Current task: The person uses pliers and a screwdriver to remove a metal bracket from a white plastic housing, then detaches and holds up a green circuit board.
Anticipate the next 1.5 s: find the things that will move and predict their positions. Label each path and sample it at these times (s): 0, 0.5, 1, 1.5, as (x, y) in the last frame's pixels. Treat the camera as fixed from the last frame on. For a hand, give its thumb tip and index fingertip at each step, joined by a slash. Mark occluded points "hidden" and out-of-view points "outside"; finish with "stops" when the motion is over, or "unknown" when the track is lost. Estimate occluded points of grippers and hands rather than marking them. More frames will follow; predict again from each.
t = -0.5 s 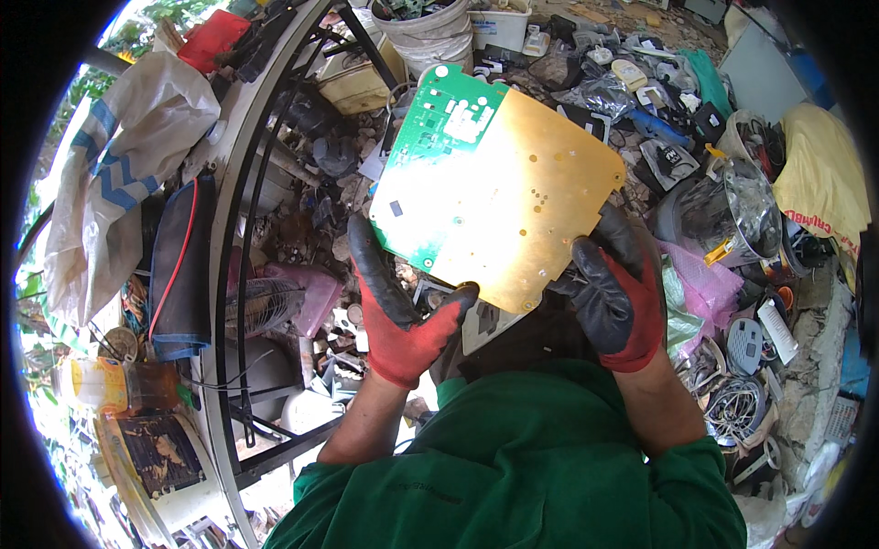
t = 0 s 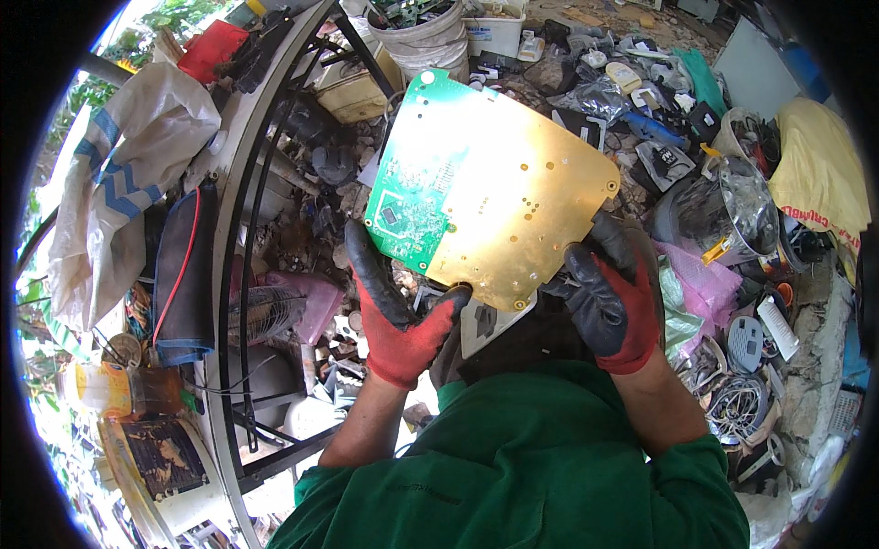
left hand: (468, 298)/(358, 223) (470, 302)/(362, 227) (470, 306)/(363, 233) (477, 317)/(368, 236)

